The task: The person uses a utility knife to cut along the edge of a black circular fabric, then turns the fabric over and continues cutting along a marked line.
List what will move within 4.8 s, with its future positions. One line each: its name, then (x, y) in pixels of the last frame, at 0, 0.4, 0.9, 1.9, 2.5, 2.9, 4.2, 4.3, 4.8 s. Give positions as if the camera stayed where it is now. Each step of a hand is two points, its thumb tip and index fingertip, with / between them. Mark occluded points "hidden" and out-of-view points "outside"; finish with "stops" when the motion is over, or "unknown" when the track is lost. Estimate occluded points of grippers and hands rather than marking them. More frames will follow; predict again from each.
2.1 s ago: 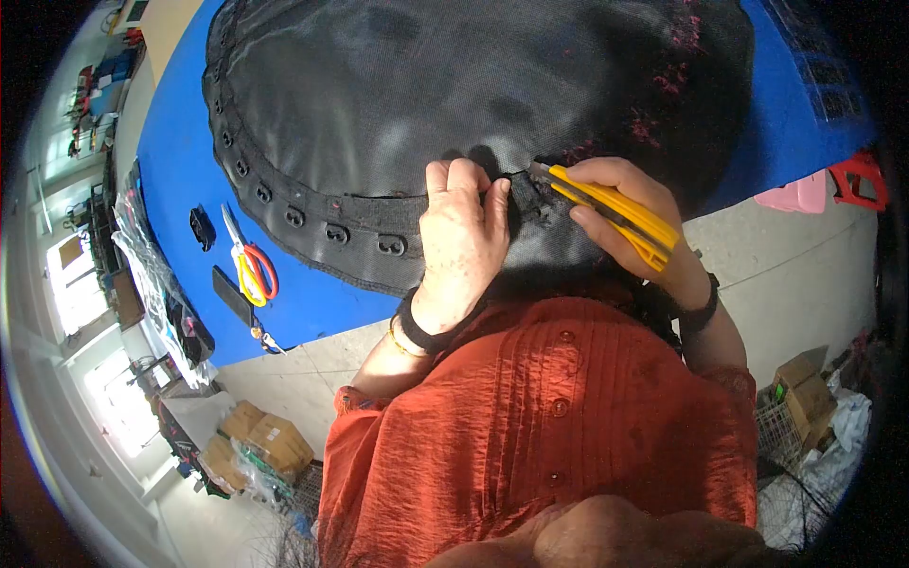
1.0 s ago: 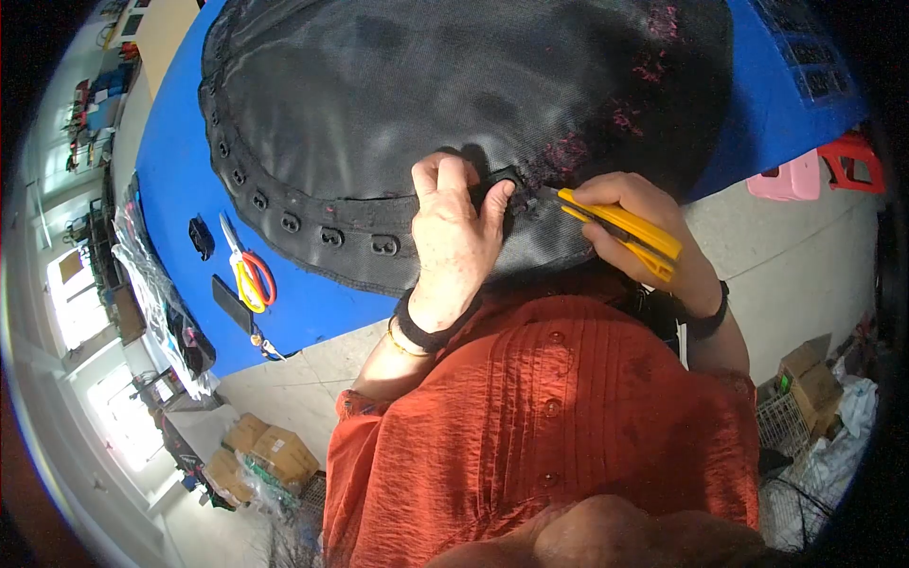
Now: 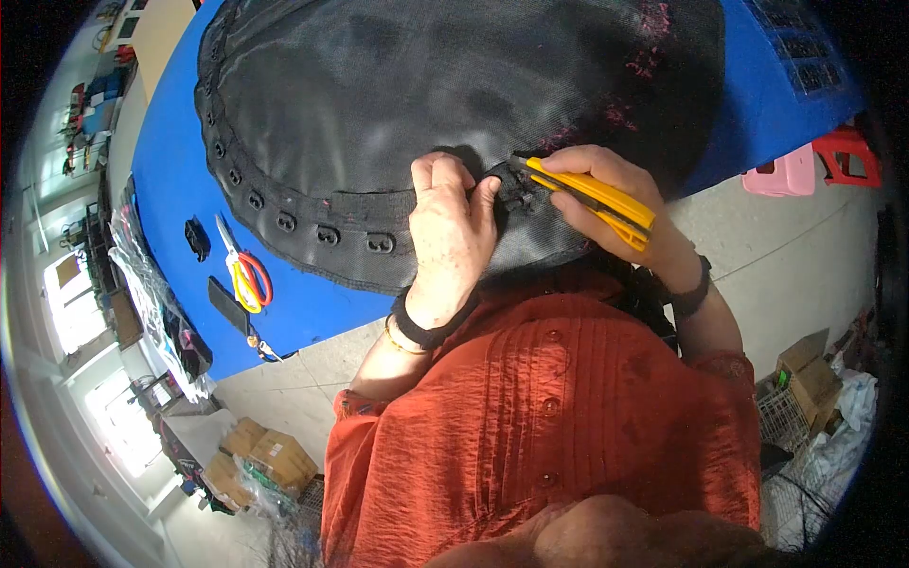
yellow utility knife: (594, 199) (599, 214) (615, 224) (596, 202) (617, 228) (617, 209) (608, 202) (593, 195) (587, 196)
right hand: (559, 200)/(551, 168) (567, 216)/(558, 182) (584, 226)/(577, 194) (561, 206)/(551, 173) (584, 230)/(576, 198) (579, 209)/(573, 179) (569, 203)/(561, 170) (559, 199)/(551, 165) (551, 197)/(543, 165)

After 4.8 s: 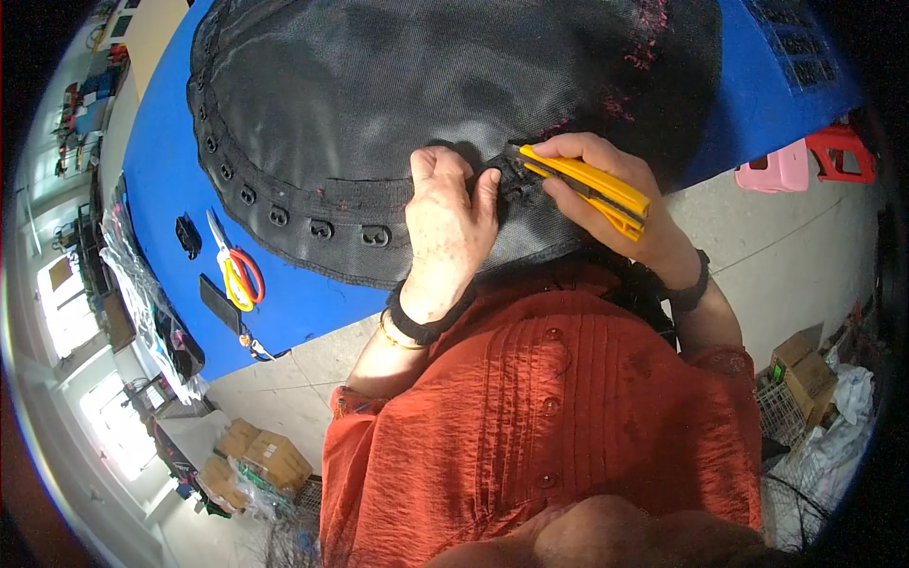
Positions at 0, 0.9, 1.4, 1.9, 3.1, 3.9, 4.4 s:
yellow utility knife: (588, 185) (603, 213) (617, 218) (599, 198) (613, 208) (596, 196) (646, 202)
black circular trampoline mat: (440, 65) (443, 64) (446, 65) (447, 64) (446, 67) (445, 66) (436, 42)
left hand: (495, 173)/(465, 171) (492, 173)/(464, 171) (495, 174)/(462, 172) (493, 174)/(464, 172) (492, 174)/(465, 173) (493, 174)/(464, 172) (477, 179)/(458, 168)
right hand: (551, 186)/(543, 153) (570, 212)/(563, 179) (583, 219)/(575, 188) (563, 196)/(554, 165) (578, 208)/(571, 177) (560, 197)/(552, 167) (615, 202)/(609, 172)

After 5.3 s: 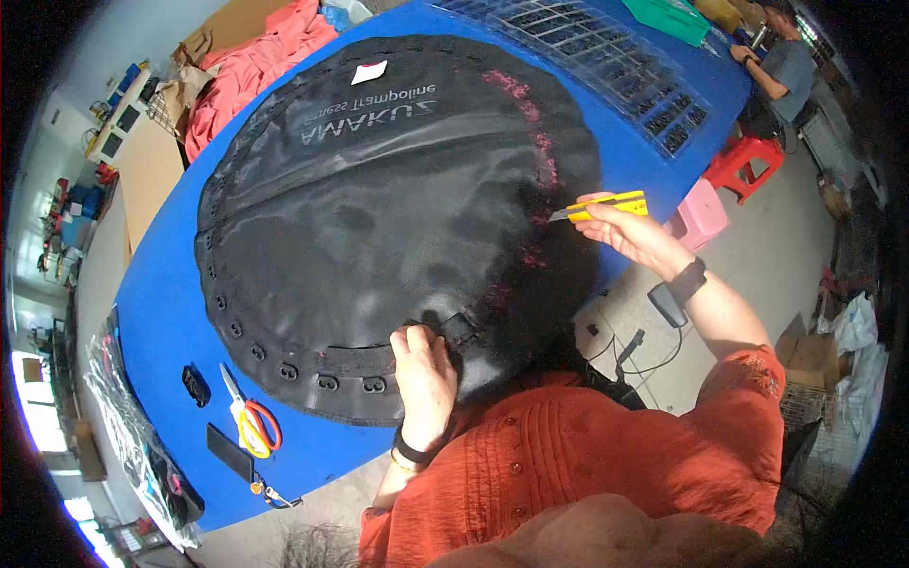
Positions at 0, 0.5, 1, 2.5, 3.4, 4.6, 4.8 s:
yellow utility knife: (604, 209) (586, 178) (564, 151) (485, 144) (494, 141) (489, 172) (487, 181)
black circular trampoline mat: (389, 192) (396, 191) (398, 184) (412, 164) (405, 160) (378, 151) (380, 154)
left hand: (438, 341)/(428, 334) (441, 343)/(431, 339) (458, 337)/(434, 313) (460, 319)/(436, 297) (437, 301)/(422, 282) (430, 231)/(411, 236) (426, 232)/(409, 239)
right hand: (593, 203)/(579, 199) (572, 174)/(560, 176) (550, 148)/(538, 150) (472, 142)/(456, 149) (482, 133)/(468, 135) (473, 185)/(460, 182) (469, 199)/(460, 193)

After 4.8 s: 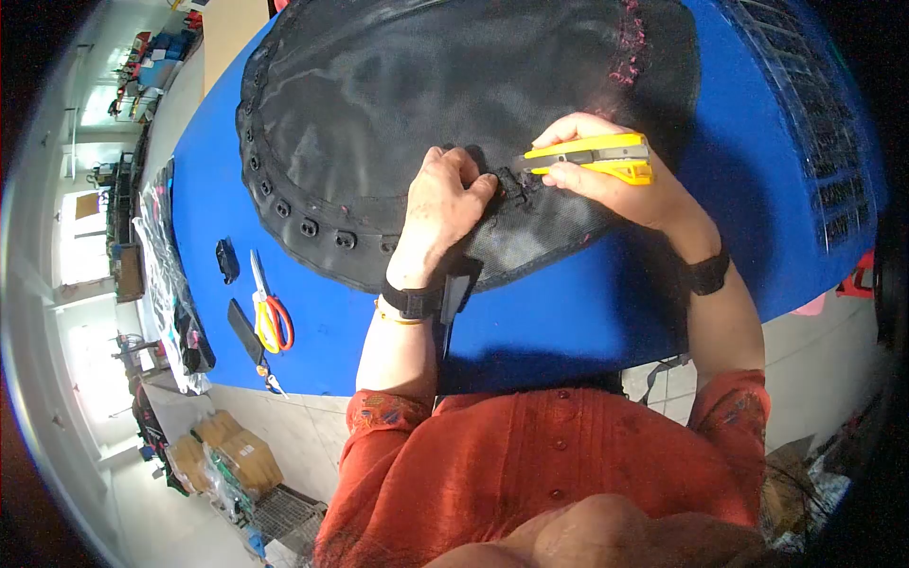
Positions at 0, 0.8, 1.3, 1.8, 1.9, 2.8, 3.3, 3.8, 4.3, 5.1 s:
yellow utility knife: (589, 158) (575, 164) (575, 165) (585, 178) (586, 175) (584, 169) (574, 169) (575, 178) (586, 178) (577, 169)
right hand: (554, 175)/(545, 157) (541, 177)/(535, 157) (544, 179)/(535, 162) (558, 200)/(541, 181) (559, 198)/(544, 179) (541, 182)/(537, 164) (533, 179)/(522, 155) (537, 192)/(527, 172) (552, 199)/(542, 184) (539, 179)/(527, 157)

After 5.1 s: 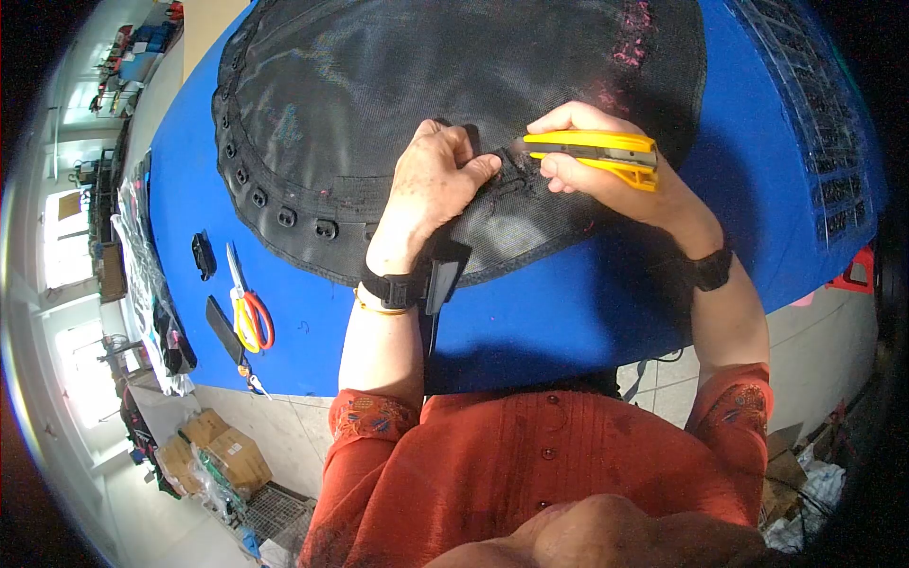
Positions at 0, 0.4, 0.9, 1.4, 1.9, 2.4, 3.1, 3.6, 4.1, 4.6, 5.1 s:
yellow utility knife: (592, 155) (592, 159) (604, 159) (602, 148) (589, 146) (588, 146) (592, 148) (595, 151) (604, 156) (606, 153) (605, 134)
right hand: (550, 164)/(536, 139) (553, 171)/(537, 151) (566, 178)/(548, 164) (560, 159)/(544, 141) (544, 152)/(534, 132) (544, 152)/(531, 130) (550, 159)/(533, 141) (559, 162)/(540, 149) (566, 179)/(548, 161) (564, 175)/(549, 158) (563, 128)/(547, 124)

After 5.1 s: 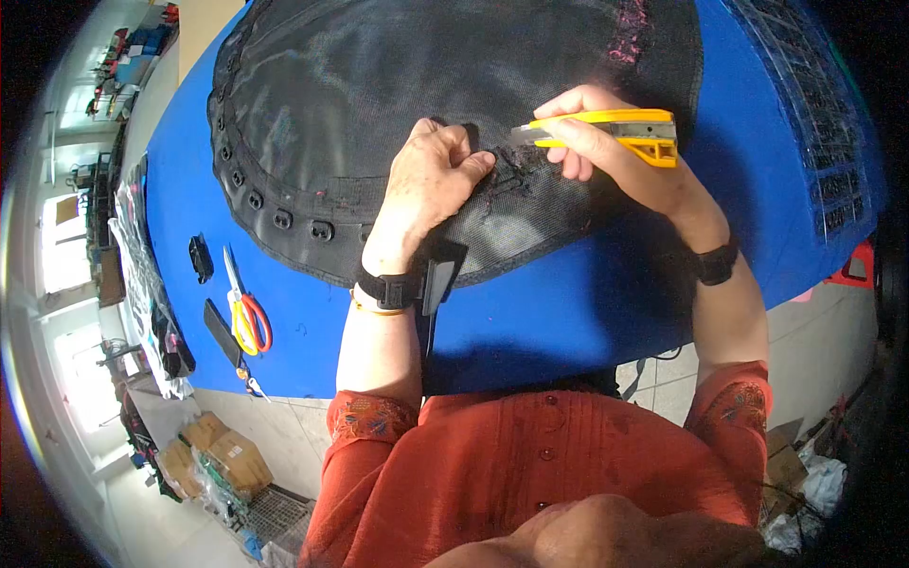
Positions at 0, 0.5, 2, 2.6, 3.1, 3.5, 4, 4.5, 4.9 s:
yellow utility knife: (602, 133) (588, 139) (598, 144) (585, 151) (593, 155) (595, 156) (602, 163) (605, 160) (600, 147)
left hand: (489, 160)/(455, 168) (489, 160)/(455, 167) (490, 161)/(456, 170) (490, 160)/(456, 167) (489, 161)/(455, 168) (488, 160)/(454, 168) (491, 158)/(460, 171) (499, 166)/(470, 178) (496, 168)/(472, 185)
right hand: (560, 127)/(544, 124) (544, 141)/(531, 129) (561, 151)/(541, 140) (549, 158)/(527, 137) (558, 170)/(539, 153) (565, 175)/(543, 157) (571, 182)/(549, 164) (571, 182)/(550, 164) (563, 157)/(541, 139)

